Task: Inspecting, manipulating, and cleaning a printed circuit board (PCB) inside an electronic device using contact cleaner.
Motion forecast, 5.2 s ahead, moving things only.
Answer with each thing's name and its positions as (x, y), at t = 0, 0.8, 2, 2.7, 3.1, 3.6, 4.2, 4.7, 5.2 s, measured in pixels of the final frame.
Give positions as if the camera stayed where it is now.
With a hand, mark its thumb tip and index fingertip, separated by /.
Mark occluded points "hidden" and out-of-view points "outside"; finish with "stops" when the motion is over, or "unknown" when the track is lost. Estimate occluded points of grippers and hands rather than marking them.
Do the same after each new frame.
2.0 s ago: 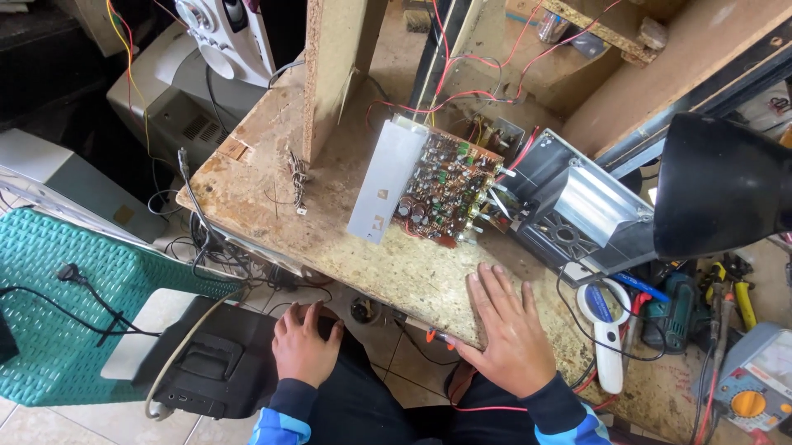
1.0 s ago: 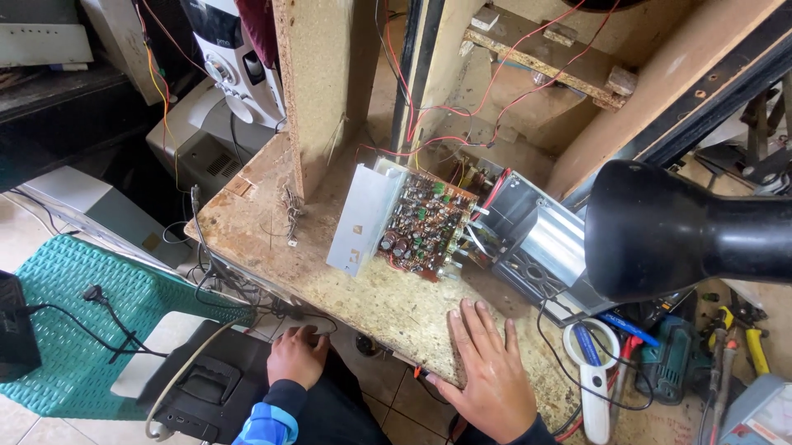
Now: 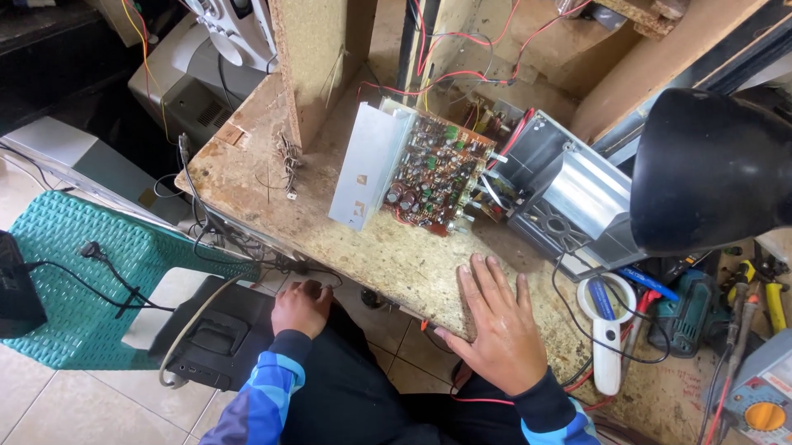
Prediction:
circuit board with aluminium heatsink: (417, 171) (417, 171) (417, 171) (425, 167) (428, 167) (422, 174) (418, 181) (425, 193) (429, 194)
left hand: (329, 287)/(321, 291) (325, 289)/(316, 289) (326, 288)/(318, 288) (369, 174)/(330, 117) (384, 192)/(346, 122) (363, 221)/(325, 158) (359, 226)/(308, 183) (363, 223)/(317, 204) (366, 220)/(328, 196)
right hand: (435, 333)/(461, 267) (435, 333)/(458, 267) (435, 331)/(458, 265) (448, 238)/(476, 207) (450, 229)/(471, 206) (449, 238)/(470, 209) (460, 242)/(477, 227) (470, 242)/(471, 233) (462, 250)/(468, 233)

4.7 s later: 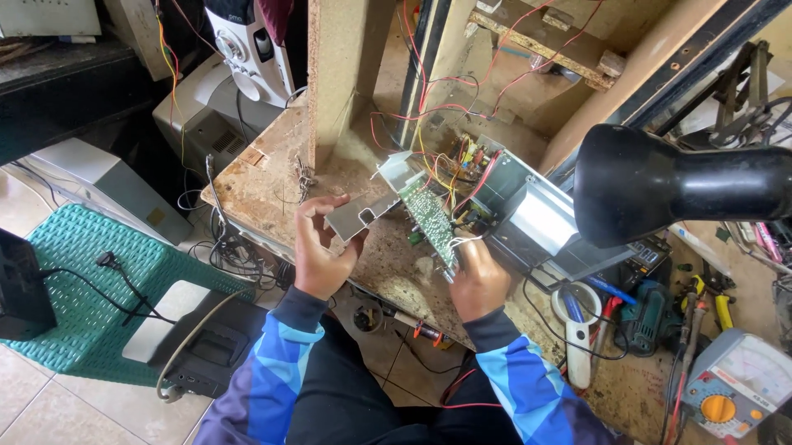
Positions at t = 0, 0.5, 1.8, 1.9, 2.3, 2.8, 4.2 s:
circuit board with aluminium heatsink: (417, 210) (420, 212) (402, 220) (400, 218) (406, 220) (396, 210) (408, 233)
grey plastic amplifier panel: (536, 224) (536, 224) (545, 234) (545, 233) (558, 258) (513, 302) (483, 311)
left hand: (364, 231)/(327, 212) (366, 229)/(336, 206) (362, 232)/(362, 223) (357, 237)/(359, 227) (363, 243)/(369, 232) (356, 241)/(363, 236) (379, 256)/(382, 245)
right hand: (456, 254)/(457, 245) (449, 262)/(455, 246) (617, 245)/(610, 244) (620, 248)/(616, 244) (617, 286)/(611, 279) (577, 339)/(580, 318) (501, 354)/(516, 319)

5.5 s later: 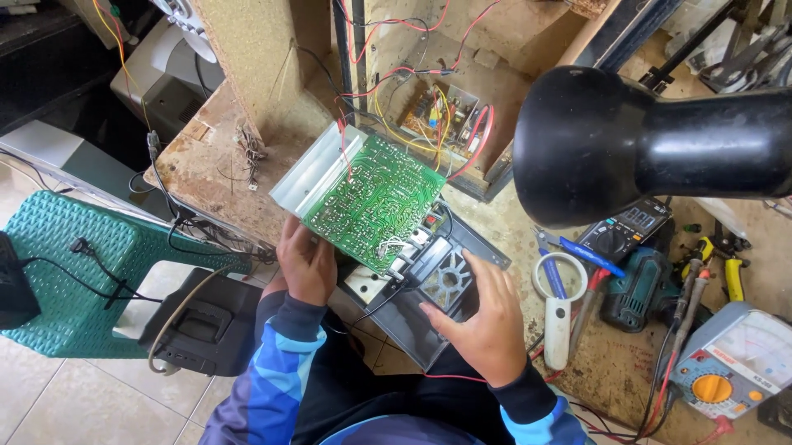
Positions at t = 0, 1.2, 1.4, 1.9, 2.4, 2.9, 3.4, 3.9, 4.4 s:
grey plastic amplifier panel: (423, 287) (426, 280) (427, 279) (434, 272) (442, 289) (454, 289) (442, 281) stops
left hand: (325, 227)/(330, 230) (328, 232)/(330, 203) (327, 227)/(337, 211) (322, 225)/(326, 217) (319, 225)/(329, 202) (320, 227)/(326, 193) (319, 224)/(326, 193) (312, 226)/(316, 191) (318, 227)/(316, 194)
right hand: (425, 306)/(465, 253) (423, 294)/(465, 240) (425, 293)/(466, 241) (423, 286)/(468, 238) (442, 309)/(480, 261) (459, 304)/(494, 261) (448, 298)/(484, 250) (450, 297)/(486, 253) (446, 304)/(482, 253)

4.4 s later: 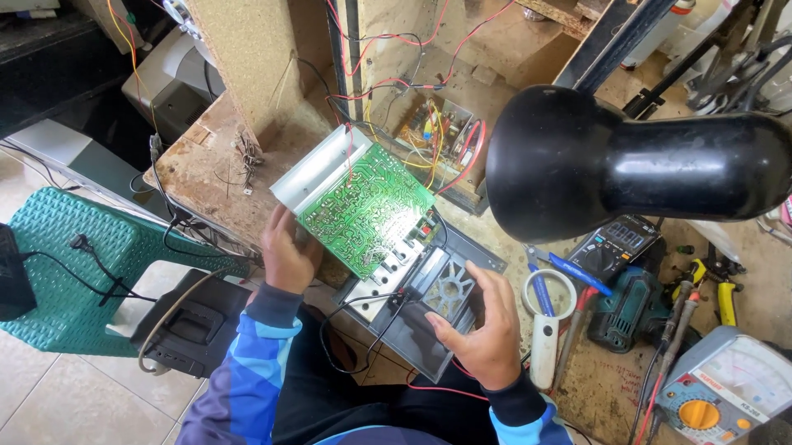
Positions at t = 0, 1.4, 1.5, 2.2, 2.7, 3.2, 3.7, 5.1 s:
grey plastic amplifier panel: (427, 294) (430, 288) (430, 289) (435, 298) (442, 299) (454, 297) stops
left hand: (310, 233)/(308, 201) (311, 224)/(311, 193) (312, 219)/(312, 191) (307, 218)/(313, 190) (307, 217)/(311, 190) (303, 224)/(315, 186) (310, 220)/(319, 194) (300, 228)/(294, 233)
right hand: (431, 315)/(469, 265) (432, 303)/(473, 261) (431, 303)/(472, 260) (440, 311)/(480, 266) (453, 311)/(482, 264) (465, 309)/(494, 261) (467, 313)/(504, 262) (482, 343)/(501, 327)

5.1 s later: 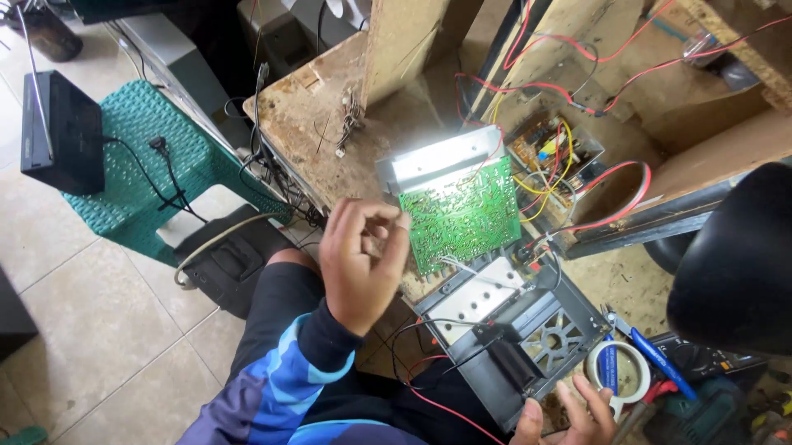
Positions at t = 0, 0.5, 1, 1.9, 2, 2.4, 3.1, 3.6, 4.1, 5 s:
circuit board with aluminium heatsink: (454, 201) (454, 201) (454, 201) (454, 201) (454, 201) (453, 204) (446, 210) (446, 194) (442, 180) (438, 171)
grey plastic amplifier panel: (517, 336) (513, 327) (522, 332) (520, 331) (520, 331) (520, 331) (520, 331) (511, 331) (484, 325) (472, 281)
black two-pin power plug with cord: (262, 77) (262, 77) (262, 77) (267, 150) (303, 178) (378, 184) (368, 195) (365, 188) (361, 183) (359, 176)
left hand: (407, 220)/(399, 223) (419, 199)/(398, 184) (262, 126)/(254, 125) (303, 159)/(295, 141) (339, 185)/(329, 167) (392, 198)/(383, 183) (385, 207)/(378, 189) (381, 206)/(373, 190) (381, 200)/(371, 188) (379, 195)/(373, 180)
right hand: (536, 398)/(561, 388) (525, 389)/(554, 381) (543, 390)/(565, 382) (457, 355)/(464, 350) (448, 318)/(451, 316) (440, 283)/(448, 288) (437, 293)/(443, 300) (495, 333)/(536, 291) (480, 308)/(533, 281) (457, 267)/(506, 261)

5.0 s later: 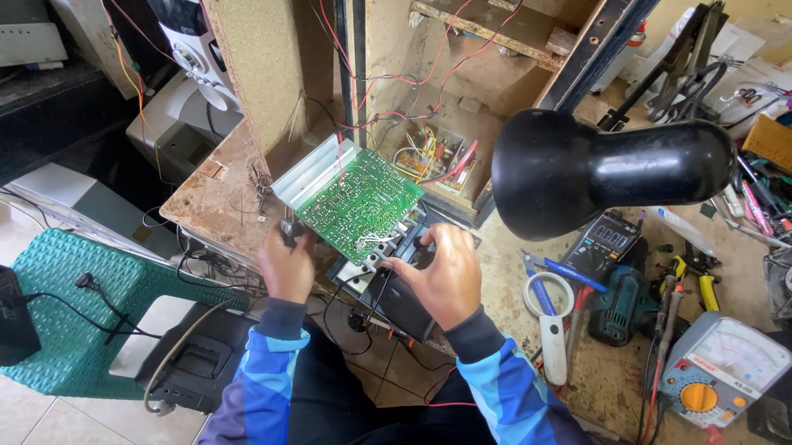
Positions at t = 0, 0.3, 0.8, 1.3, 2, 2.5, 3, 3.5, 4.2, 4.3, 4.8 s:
circuit board with aluminium heatsink: (351, 200) (353, 201) (352, 203) (354, 206) (370, 222) (372, 223) (375, 221) stops
grey plastic amplifier panel: (406, 272) (415, 281) (420, 325) (426, 291) (429, 284) (431, 281) (426, 282) (421, 281) stops
black two-pin power plug with cord: (288, 230) (289, 230) (289, 233) (291, 233) (307, 251) (305, 250) stops
left hand: (311, 239)/(302, 229) (312, 238)/(303, 232) (307, 240)/(303, 229) (307, 241)/(303, 230) (327, 253)/(317, 248) (330, 255)/(316, 246) (332, 257)/(317, 245) (332, 248)/(318, 242) stops
right hand: (392, 267)/(426, 245) (408, 291)/(439, 256) (406, 327)/(436, 306) (417, 298)/(442, 282) (425, 286)/(455, 264) (420, 285)/(450, 257) (419, 283)/(425, 275) (408, 284)/(413, 279) (413, 276)/(417, 273) (415, 276)/(420, 274) (410, 278)/(411, 274)

